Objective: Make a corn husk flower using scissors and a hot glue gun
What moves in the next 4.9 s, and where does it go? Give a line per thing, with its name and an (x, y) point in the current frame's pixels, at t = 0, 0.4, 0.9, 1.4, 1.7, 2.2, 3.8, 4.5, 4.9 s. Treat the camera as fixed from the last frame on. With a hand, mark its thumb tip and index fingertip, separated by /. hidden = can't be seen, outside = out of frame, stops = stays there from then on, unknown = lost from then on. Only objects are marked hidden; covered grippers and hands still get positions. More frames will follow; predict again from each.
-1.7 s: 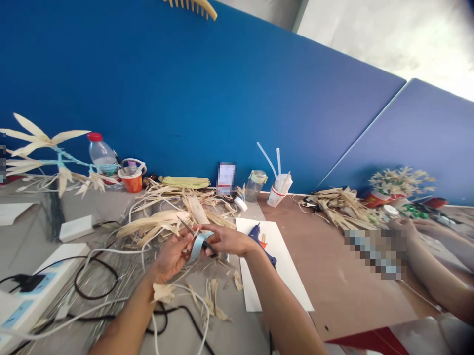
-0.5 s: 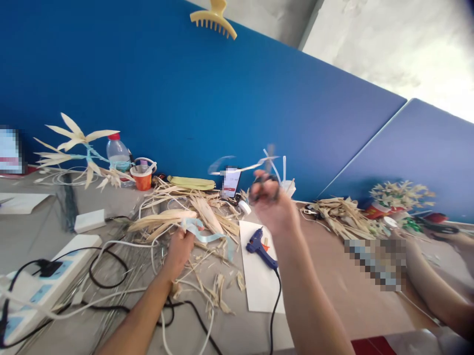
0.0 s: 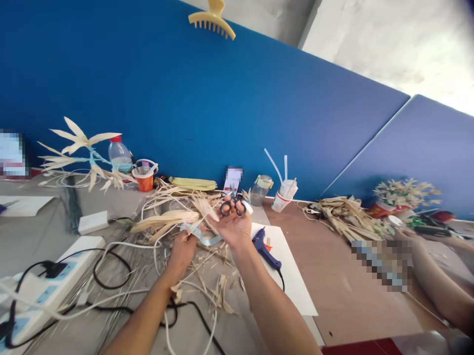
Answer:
black-handled scissors: (233, 201) (217, 227) (229, 202) (217, 232) (214, 235) (225, 229) (237, 223) (243, 219) (231, 225)
light blue ribbon strip: (209, 240) (199, 232) (225, 228) (250, 227) stops
small corn husk flower: (190, 230) (188, 229) (191, 226) (189, 228) (187, 230) (188, 228) hidden (199, 235) (202, 232)
left hand: (202, 231)/(201, 234) (200, 228)/(198, 238) (204, 230)/(201, 236) (197, 225)/(197, 224) (195, 227)/(195, 227) (198, 228)/(197, 231) unknown
right hand: (235, 202)/(229, 199) (222, 225)/(208, 229) (228, 202)/(219, 205) (217, 230)/(208, 228) (213, 234)/(206, 233) (223, 224)/(218, 222) (233, 223)/(237, 216) (238, 221)/(243, 216) (228, 226)/(232, 219)

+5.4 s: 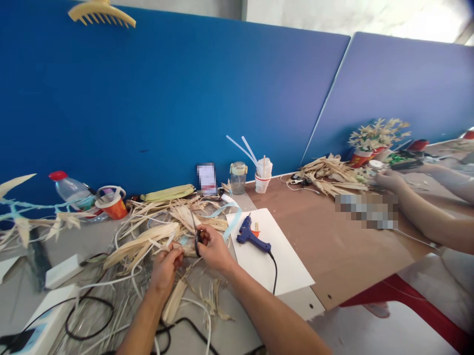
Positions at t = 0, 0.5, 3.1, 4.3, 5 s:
black-handled scissors: (196, 236) (193, 242) (188, 258) (189, 257) (194, 252)
small corn husk flower: (171, 246) (174, 245) hidden (161, 245) (162, 244)
right hand: (197, 244)/(196, 228) (193, 251)/(192, 236) (192, 267)/(191, 264) (194, 265)/(188, 262) (190, 259)/(188, 253)

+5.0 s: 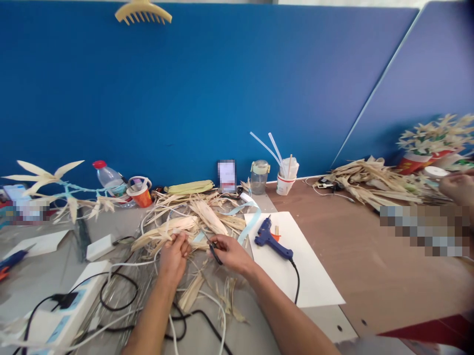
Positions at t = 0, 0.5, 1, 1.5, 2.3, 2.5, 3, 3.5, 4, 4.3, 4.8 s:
black-handled scissors: (211, 247) (208, 250) (210, 249) (217, 249) (220, 259) (220, 259) (220, 259) (220, 259) (223, 243) (222, 237) (222, 230)
left hand: (187, 231)/(178, 239) (192, 232)/(181, 239) (194, 231)/(182, 241) (183, 232)/(176, 239) (192, 235)/(184, 243) (194, 235)/(185, 243) (194, 235)/(185, 244) (194, 236)/(186, 244) (189, 231)/(184, 239) (192, 231)/(188, 238) (203, 235)/(198, 238)
right hand: (208, 253)/(205, 247) (209, 258)/(203, 252) (209, 258)/(204, 252) (218, 257)/(214, 253) (225, 263)/(218, 268) (224, 264)/(218, 268) (223, 265)/(220, 270) (226, 265)/(219, 268) (225, 252)/(218, 245) (227, 243)/(223, 228) (228, 236)/(226, 225)

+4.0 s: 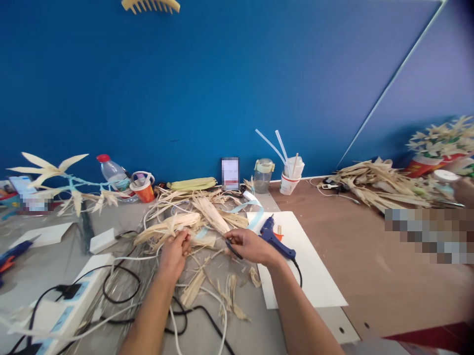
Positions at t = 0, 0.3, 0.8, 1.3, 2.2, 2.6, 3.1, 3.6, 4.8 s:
black-handled scissors: (227, 242) (225, 235) (222, 229) (222, 229) (231, 223) stops
small corn husk flower: (184, 232) (187, 232) (193, 232) (194, 234) (201, 235) (202, 233) (205, 234) (204, 230) (212, 232)
left hand: (191, 228)/(186, 235) (194, 228)/(190, 235) (205, 232)/(200, 235) (208, 234)/(204, 233) (216, 239)/(211, 241) (213, 237)/(208, 234) (212, 237)/(208, 240) (208, 235)/(209, 234) (215, 240)/(217, 241)
right hand: (227, 250)/(220, 242) (229, 240)/(225, 225) (229, 233)/(228, 223) (225, 232)/(225, 227) (224, 226)/(223, 230) (213, 236)/(214, 239) (214, 236)/(213, 239) (223, 228)/(221, 230) (218, 234)/(213, 238)

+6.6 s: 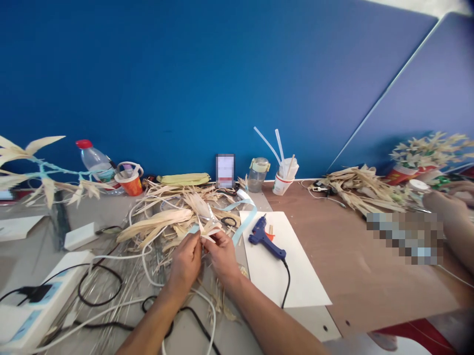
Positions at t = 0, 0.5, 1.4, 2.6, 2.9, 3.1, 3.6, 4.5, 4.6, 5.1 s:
small corn husk flower: (204, 234) (207, 233) (204, 234) (206, 234) (202, 232) (199, 232) (191, 227) (187, 223) stops
blue hot glue gun: (261, 236) (261, 236) (261, 236) (261, 236) (261, 236) (261, 236) (261, 236) (263, 229) (270, 219) (262, 220)
left hand: (198, 239)/(206, 235) (204, 241)/(211, 242) (201, 239)/(198, 241) (204, 238)/(199, 243) (203, 238)/(198, 240) (200, 238)/(194, 239) (193, 234)/(188, 235) (189, 233)/(183, 234) stops
right hand: (202, 239)/(204, 240) (204, 237)/(205, 237) (221, 228)/(210, 233) (214, 226)/(214, 233) (231, 217)/(231, 223) (238, 213)/(235, 219) (238, 218)/(238, 216) (269, 239)/(268, 230) (272, 229)/(271, 222) (254, 236)/(248, 230)

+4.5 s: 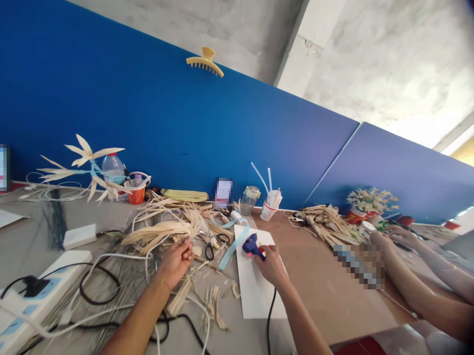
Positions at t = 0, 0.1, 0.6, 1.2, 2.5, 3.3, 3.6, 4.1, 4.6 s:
blue hot glue gun: (253, 248) (261, 238) (257, 233) (220, 253) (215, 256) stops
right hand: (258, 256)/(258, 249) (262, 245)/(261, 241) (251, 245)/(245, 242) (216, 269)/(215, 259) (213, 271)/(216, 267) stops

